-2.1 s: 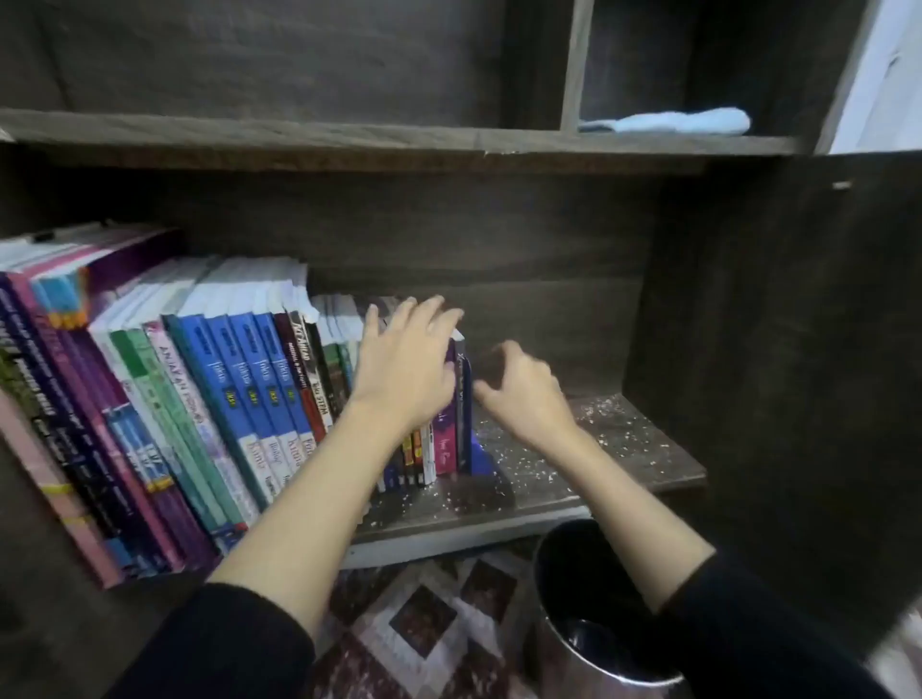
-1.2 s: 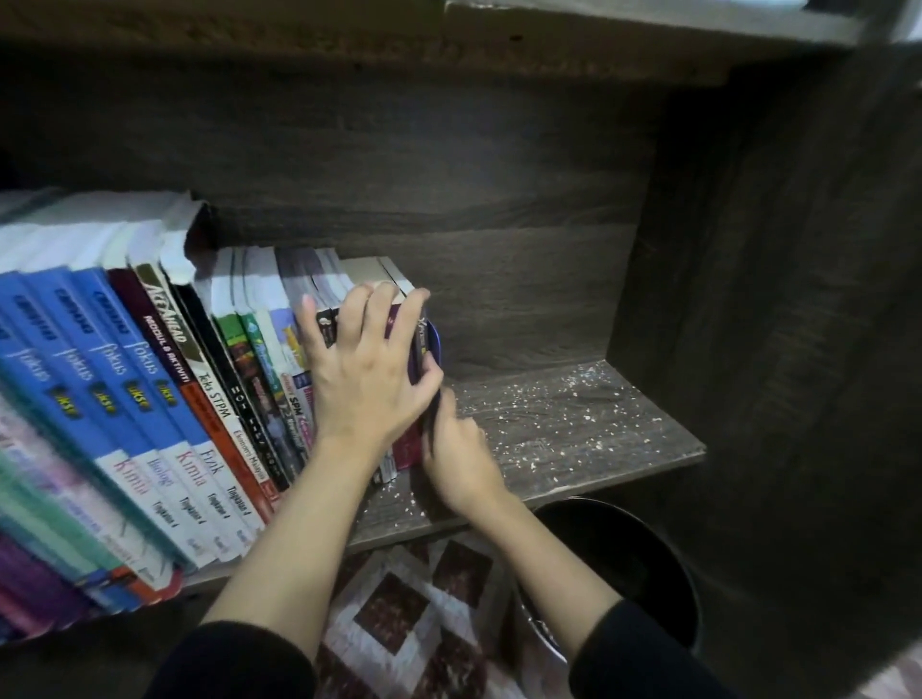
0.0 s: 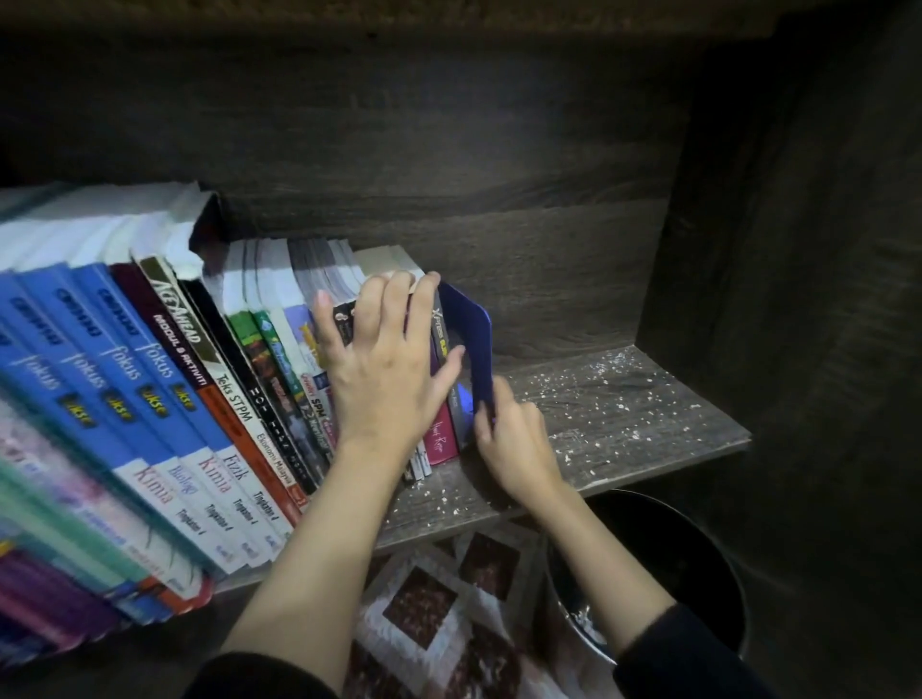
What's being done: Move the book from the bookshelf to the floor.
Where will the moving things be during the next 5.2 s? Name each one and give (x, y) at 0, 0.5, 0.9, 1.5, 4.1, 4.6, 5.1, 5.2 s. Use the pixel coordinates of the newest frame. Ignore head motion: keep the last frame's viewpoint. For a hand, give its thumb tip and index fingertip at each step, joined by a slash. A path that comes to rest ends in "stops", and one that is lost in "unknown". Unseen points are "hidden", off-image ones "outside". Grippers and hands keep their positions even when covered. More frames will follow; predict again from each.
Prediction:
blue metal bookend: (470, 357) (506, 355) (554, 355) (616, 336) outside outside outside outside
left hand: (449, 346)/(408, 276) (455, 345)/(412, 277) (453, 346)/(412, 278) (493, 343)/(465, 286) outside outside (676, 554)/(702, 560) (622, 501)/(648, 501)
right hand: (482, 400)/(483, 373) (523, 399)/(521, 373) (574, 394)/(571, 369) (621, 378)/(620, 352) outside outside (787, 602)/(781, 581) (743, 558)/(737, 536)

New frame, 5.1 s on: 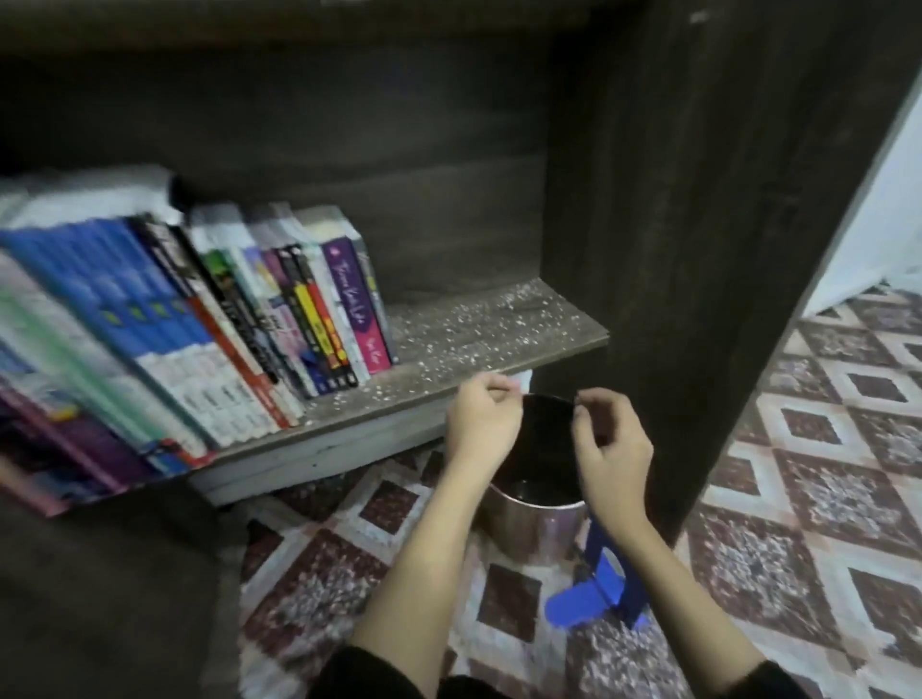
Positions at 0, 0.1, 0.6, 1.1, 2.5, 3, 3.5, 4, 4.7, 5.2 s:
book stack with grey Ekonomi Asas cover: (354, 300) (354, 300) (354, 300) (354, 300) (365, 274) (380, 254) (344, 221) (393, 202) (463, 284) (431, 368)
left hand: (517, 393)/(525, 389) (471, 356)/(482, 350) (318, 278)/(289, 206) (318, 281)/(284, 218) (317, 283)/(279, 235) (330, 267)/(286, 226) (399, 229)/(338, 242) (380, 201)/(364, 218) (432, 254)/(414, 265) (413, 306)/(370, 322)
right hand: (581, 412)/(576, 399) (547, 384)/(542, 370) (366, 279)/(367, 246) (326, 248)/(325, 229) (338, 314)/(388, 290) (358, 292)/(406, 274) (380, 313)/(401, 261) (405, 287)/(408, 217) (481, 251)/(482, 284) (456, 355)/(454, 345)

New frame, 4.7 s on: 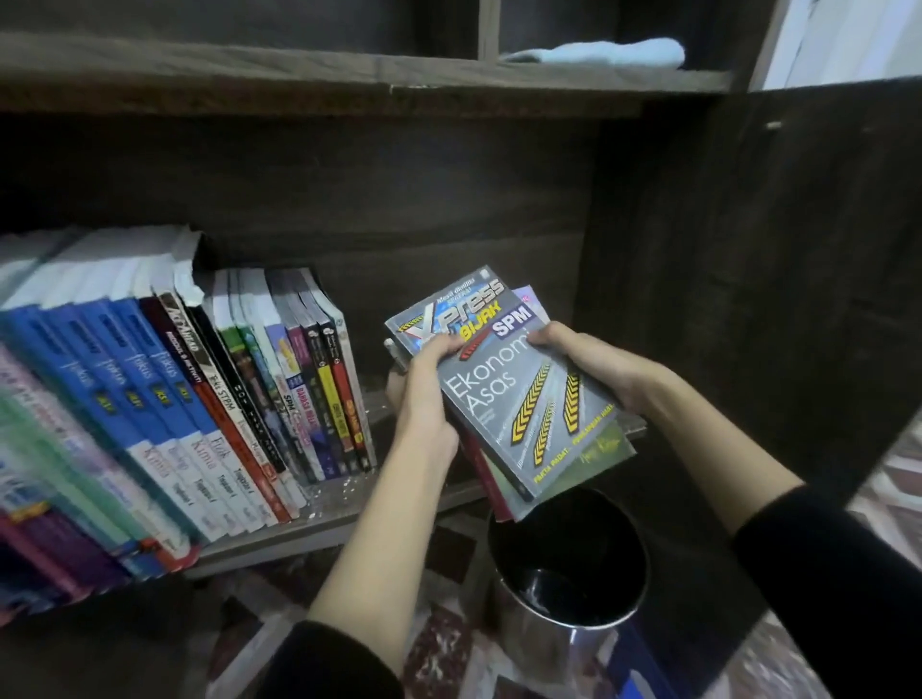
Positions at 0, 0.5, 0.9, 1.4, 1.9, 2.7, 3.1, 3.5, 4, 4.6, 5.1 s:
book stack with grey Ekonomi Asas cover: (511, 389) (491, 490) (302, 690) outside (283, 678) (264, 654) (253, 655) (263, 672) stops
left hand: (471, 343)/(446, 347) (454, 411)/(394, 408) (258, 652)/(249, 597) outside (250, 692)/(252, 698) (238, 680)/(224, 685) (260, 665)/(260, 646) (315, 603)/(323, 592) (325, 466)/(334, 439) (290, 383)/(275, 295) (287, 389)/(274, 297)
right hand: (524, 341)/(521, 375) (499, 472)/(493, 452) (321, 685)/(331, 591) outside/(309, 691) (287, 651)/(309, 647) (277, 664)/(290, 640) (312, 631)/(321, 612) (374, 582)/(371, 579) (384, 461)/(380, 447) (305, 343)/(306, 302) (328, 355)/(344, 295)

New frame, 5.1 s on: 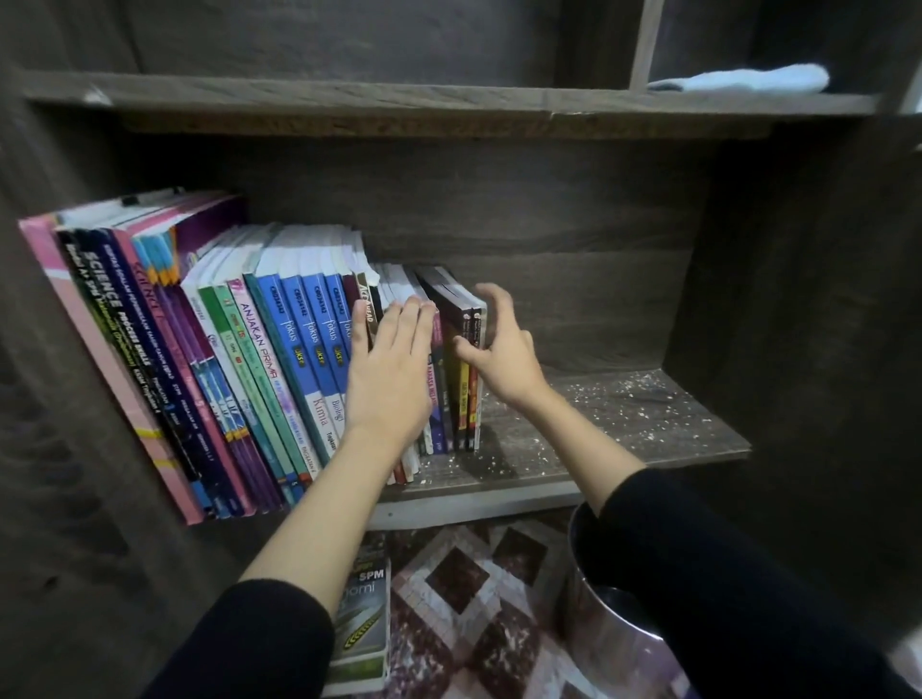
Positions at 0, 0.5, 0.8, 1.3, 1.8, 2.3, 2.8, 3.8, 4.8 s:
comic book stack with pastel cartoon cover: (467, 375) (463, 347) (468, 344) (487, 307) (510, 302) (534, 345) (523, 523) (377, 619) (341, 599)
left hand: (426, 362)/(429, 283) (426, 364)/(428, 285) (422, 361)/(415, 302) (525, 333)/(455, 276) (488, 300)/(476, 311) (479, 320)/(473, 307) (443, 524)/(469, 471) (355, 640)/(350, 642) (309, 619)/(298, 617)
right hand: (457, 339)/(474, 289) (450, 383)/(464, 360) (448, 397)/(476, 368) (484, 370)/(488, 348) (485, 410)/(515, 351) (564, 347)/(574, 290) (570, 546)/(553, 471) (399, 642)/(402, 635) (360, 634)/(380, 604)

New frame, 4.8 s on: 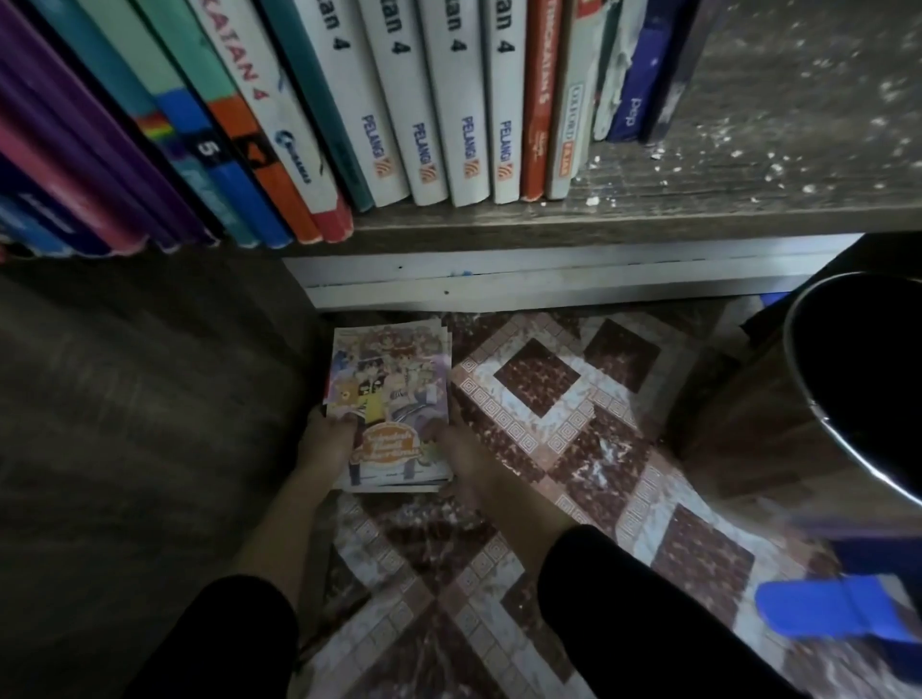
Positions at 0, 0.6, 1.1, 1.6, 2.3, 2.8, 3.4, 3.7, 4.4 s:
comic book stack with pastel cartoon cover: (389, 406) (384, 401) (385, 530) stops
book stack with dark Cerita Hantu Thailand cover: (651, 72) (651, 72) (651, 72) (651, 72) (651, 72) (651, 72) (651, 72) outside outside
left hand: (349, 412)/(335, 407) (349, 413)/(337, 392) (418, 387)/(419, 380) (493, 371)/(501, 372) unknown
right hand: (415, 435)/(438, 399) (410, 419)/(450, 383) (524, 355)/(523, 360) (636, 351)/(628, 365) unknown

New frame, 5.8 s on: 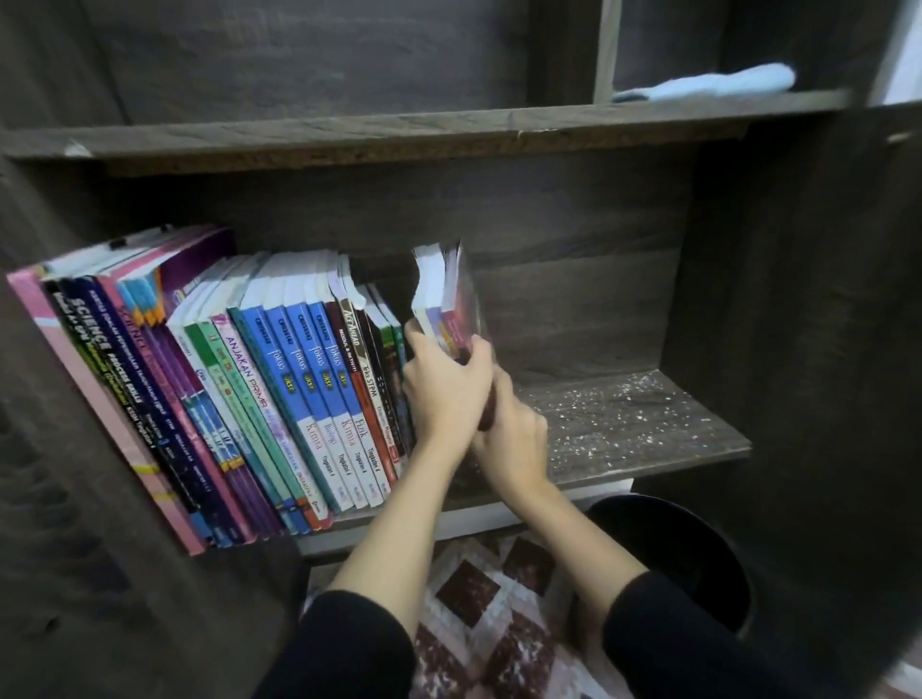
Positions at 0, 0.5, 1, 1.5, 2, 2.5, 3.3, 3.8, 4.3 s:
book stack with dark Cerita Hantu Thailand cover: (449, 317) (527, 404) (525, 520) (474, 698) (468, 653) (457, 631) (441, 623) (441, 622) (437, 612)
left hand: (470, 330)/(432, 329) (504, 351)/(482, 338) (480, 489)/(457, 467) (437, 655)/(427, 651) (433, 622)/(441, 628) (437, 631)/(430, 643) (437, 663)/(422, 611) (434, 681)/(434, 629) (429, 675)/(431, 618)
right hand: (462, 413)/(480, 360) (561, 360)/(572, 342) (558, 498)/(564, 469) (491, 683)/(505, 631) (475, 622)/(482, 626) (479, 638)/(479, 627) (468, 640)/(472, 620) (467, 653)/(477, 639) (470, 639)/(477, 619)

